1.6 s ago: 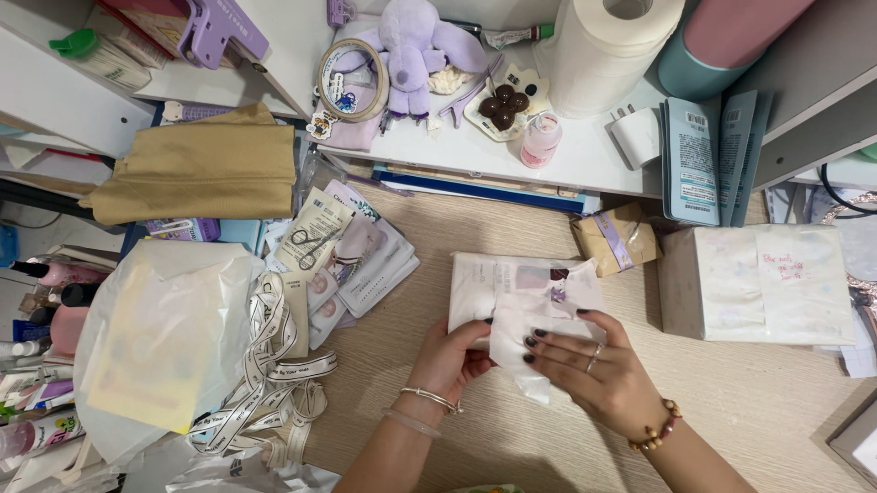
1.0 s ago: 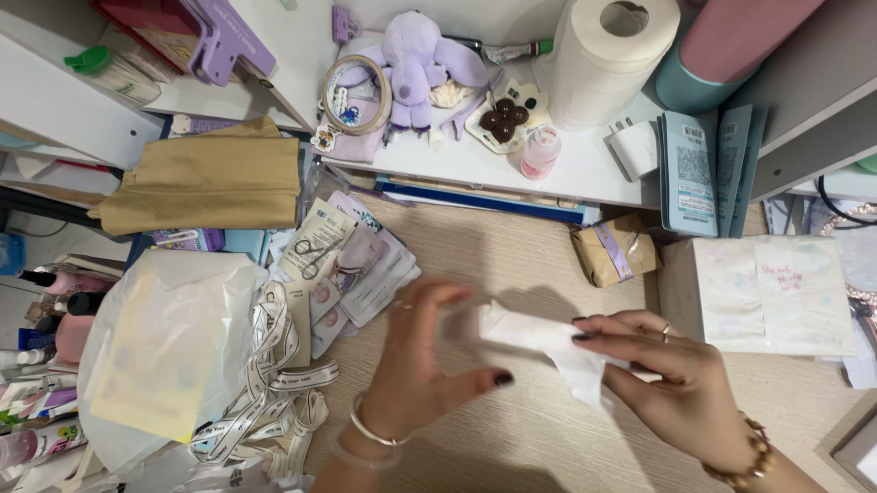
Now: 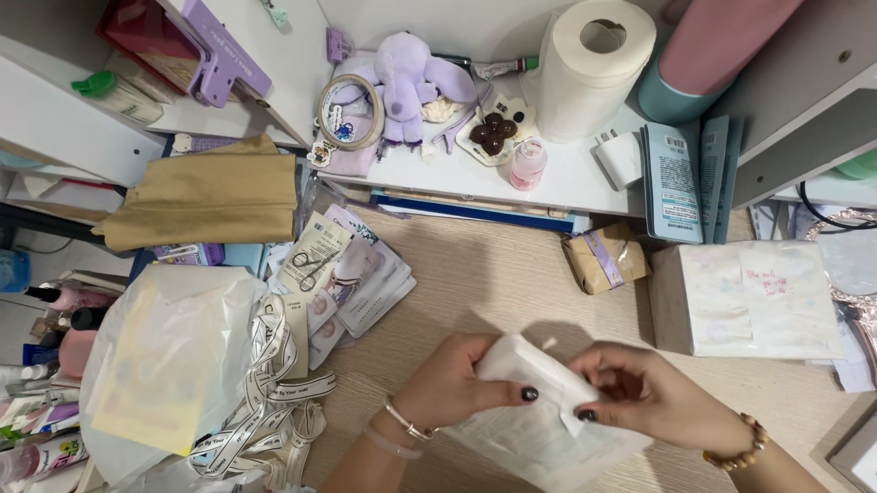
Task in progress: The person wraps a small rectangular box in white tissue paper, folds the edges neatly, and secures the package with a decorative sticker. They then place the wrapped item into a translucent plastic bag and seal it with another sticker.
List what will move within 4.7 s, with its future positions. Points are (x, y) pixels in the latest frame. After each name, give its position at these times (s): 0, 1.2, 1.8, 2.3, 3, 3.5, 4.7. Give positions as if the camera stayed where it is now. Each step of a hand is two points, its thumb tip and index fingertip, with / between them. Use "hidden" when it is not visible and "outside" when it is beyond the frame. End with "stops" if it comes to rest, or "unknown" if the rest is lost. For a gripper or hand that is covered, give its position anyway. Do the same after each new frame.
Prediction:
box wrapped in white tissue paper: (541, 411) (565, 382) (589, 353) (575, 360) (550, 440) (575, 457) outside
left hand: (529, 399)/(528, 373) (395, 204)/(402, 213) (514, 261)/(515, 262) (610, 391)/(595, 390) (517, 377)/(513, 363) (529, 340)/(499, 299) (457, 414)/(436, 386)
right hand: (585, 419)/(566, 383) (604, 404)/(596, 376) (606, 387)/(600, 357) (596, 404)/(595, 379) (576, 394)/(572, 380) (573, 383)/(606, 338) (612, 404)/(615, 375)

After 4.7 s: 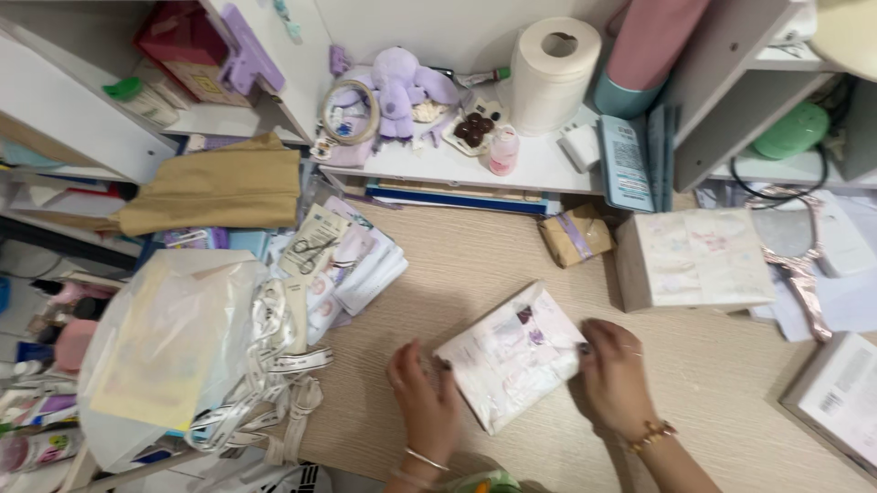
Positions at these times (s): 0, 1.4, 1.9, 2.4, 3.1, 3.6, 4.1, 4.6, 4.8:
box wrapped in white tissue paper: (511, 356) (590, 265) stops
pink face mask box: (836, 394) hidden hidden (626, 301) (467, 225) (480, 233) (479, 241) (537, 278) (550, 353)
small metal scissors: (312, 248) (312, 248) (312, 248) (312, 248) (312, 248) (312, 248) (293, 255) (331, 286) (349, 300)
left hand: (450, 368)/(430, 346) (500, 314)/(503, 304) (561, 397)/(582, 379) (486, 354)/(505, 326) (344, 231)/(345, 203) (364, 307)/(355, 283) (341, 264)/(323, 247) (348, 278)/(347, 270) (412, 314)/(405, 311)

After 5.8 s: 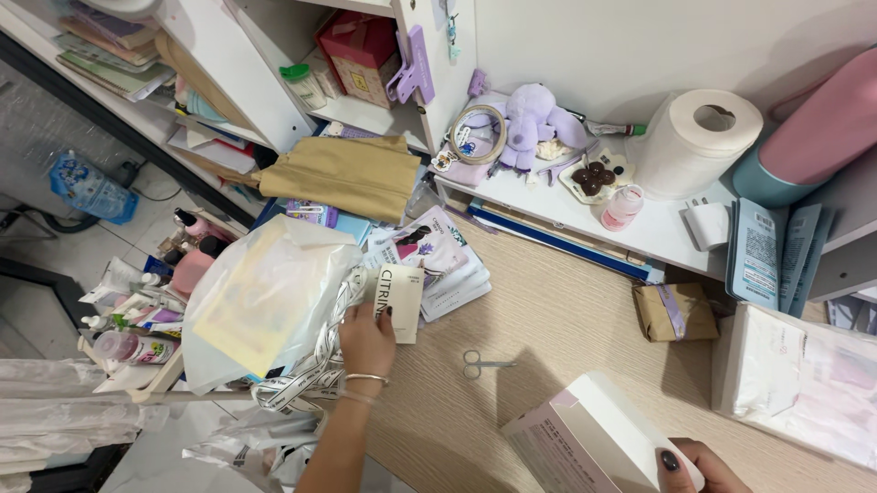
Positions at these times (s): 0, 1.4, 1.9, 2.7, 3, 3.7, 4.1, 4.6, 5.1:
pink face mask box: (589, 441) (568, 448) (569, 447) (588, 448) (611, 419) (667, 428) (636, 416) (645, 394) (638, 403)
cream Citrine sachets: (397, 301) (407, 297) (452, 276) (811, 252) stops
face mask sachet with pink dress figure: (430, 248) (430, 248) (430, 248) (430, 248) (450, 251) (669, 331) (654, 377) (651, 400) hidden
left hand: (385, 314)/(376, 311) (385, 310)/(384, 306) (426, 289)/(422, 282) (608, 327)/(609, 318) (425, 299)/(412, 261) (637, 390)/(649, 356) (595, 354)/(610, 353) (525, 299)/(522, 282) (438, 256)/(408, 232)
right hand: (671, 449)/(661, 456) (648, 452)/(640, 460) (652, 444)/(650, 451) (678, 458)/(671, 451) (712, 469)/(698, 429) (688, 456)/(702, 394) (694, 462)/(694, 387) (710, 472)/(693, 402) (704, 481)/(682, 412)

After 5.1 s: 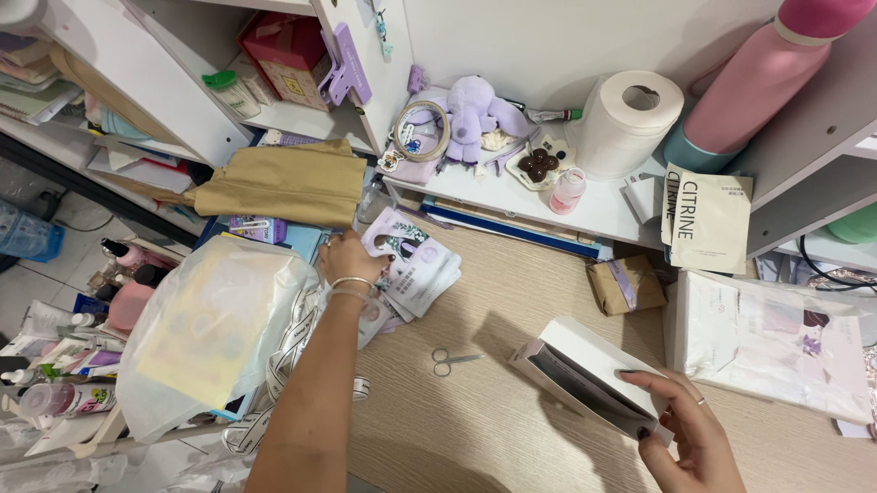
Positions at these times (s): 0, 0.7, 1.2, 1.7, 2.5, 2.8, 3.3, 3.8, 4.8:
pink face mask box: (589, 379) (594, 393) (605, 386) (596, 370) (574, 380) (573, 374) (570, 372) (564, 391) (580, 370)
pale lilac face mask sachet: hidden (633, 360) (613, 389) hidden hidden hidden hidden hidden hidden
face mask sachet with floral figure: (411, 260) (411, 260) (411, 260) (411, 260) (411, 260) (441, 276) (533, 272) (608, 360) (583, 391)
left hand: (388, 262)/(355, 243) (534, 318)/(551, 305) (564, 344)/(586, 360) (568, 381)/(562, 386) (384, 265)/(379, 252) (403, 285)/(368, 242) (429, 261)/(433, 241) (532, 312)/(568, 301) (533, 361)/(542, 359)
right hand: (654, 443)/(628, 382) (649, 431)/(644, 364) (637, 439)/(621, 372) (625, 432)/(609, 370) (621, 442)/(603, 378) (626, 433)/(606, 372) (612, 423)/(598, 366) (615, 429)/(617, 371) (610, 430)/(604, 367)

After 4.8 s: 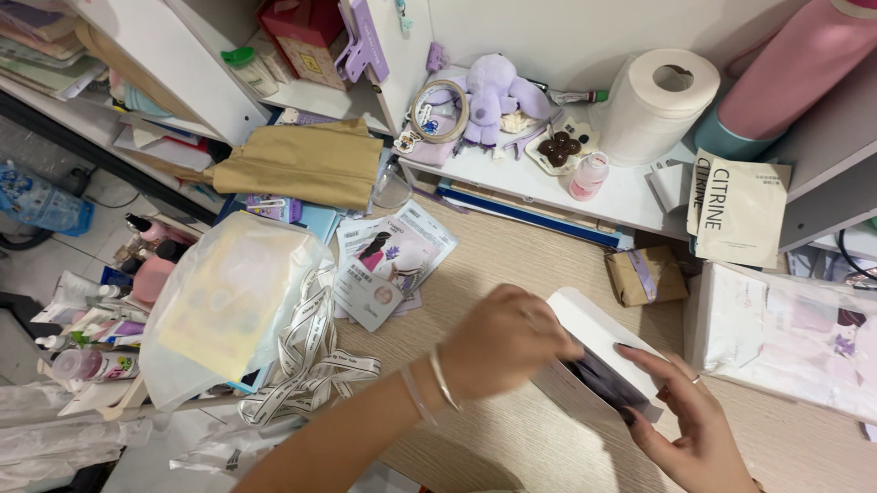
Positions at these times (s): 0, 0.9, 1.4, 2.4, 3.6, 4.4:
pink face mask box: (600, 359) (575, 370) (561, 385) (589, 368) (578, 336) (576, 372)
face mask sachet with pink dress figure: (382, 274) (435, 208) (575, 337) (593, 383) hidden hidden
face mask sachet with floral figure: (425, 236) (425, 236) (425, 236) (425, 236) (524, 405) (436, 391)
white printed ribbon: (308, 356) (355, 382) hidden hidden hidden hidden
left hand: (553, 347)/(563, 345) (393, 227)/(385, 204) (531, 321)/(539, 296) (538, 378)/(548, 373) (521, 383)/(532, 355) (461, 297)/(453, 291)
right hand: (630, 420)/(626, 357) (631, 431)/(620, 368) (630, 428)/(631, 368) (620, 431)/(611, 365) (620, 436)/(615, 365) (627, 438)/(612, 370)

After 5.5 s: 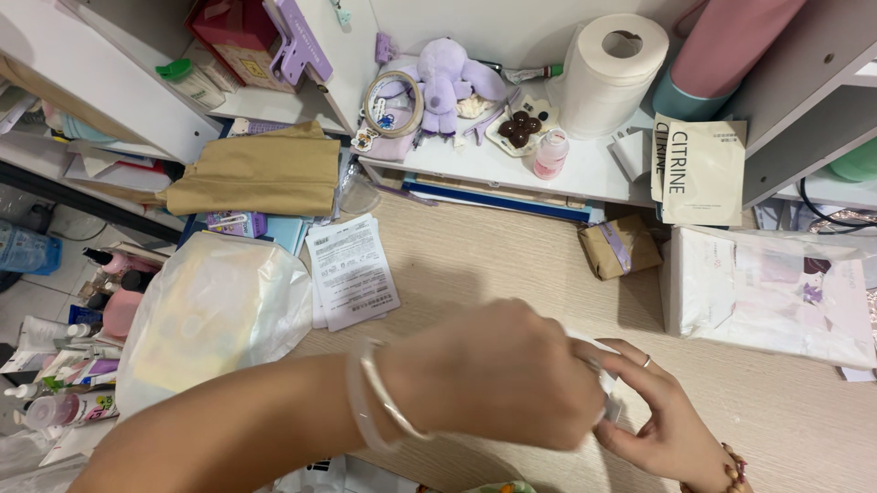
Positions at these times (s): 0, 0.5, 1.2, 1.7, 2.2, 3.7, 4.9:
pink face mask box: (603, 377) (518, 330) (568, 381) (545, 427) (548, 433) (556, 390) (720, 398)
translucent white wrapping sheet: (208, 312) (208, 312) (208, 312) (208, 312) (208, 312) (208, 312) (498, 363)
left hand: (561, 394)/(534, 383) (573, 407)/(582, 393) (529, 403)/(514, 404) (519, 366)/(528, 351) (521, 362)/(533, 360) (445, 315)/(430, 270) (506, 461)/(525, 443)
right hand: (600, 426)/(581, 352) (580, 422)/(576, 341) (580, 425)/(589, 361) (602, 414)/(587, 388) (594, 384)/(586, 370) (545, 403)/(528, 369) (594, 452)/(627, 352)

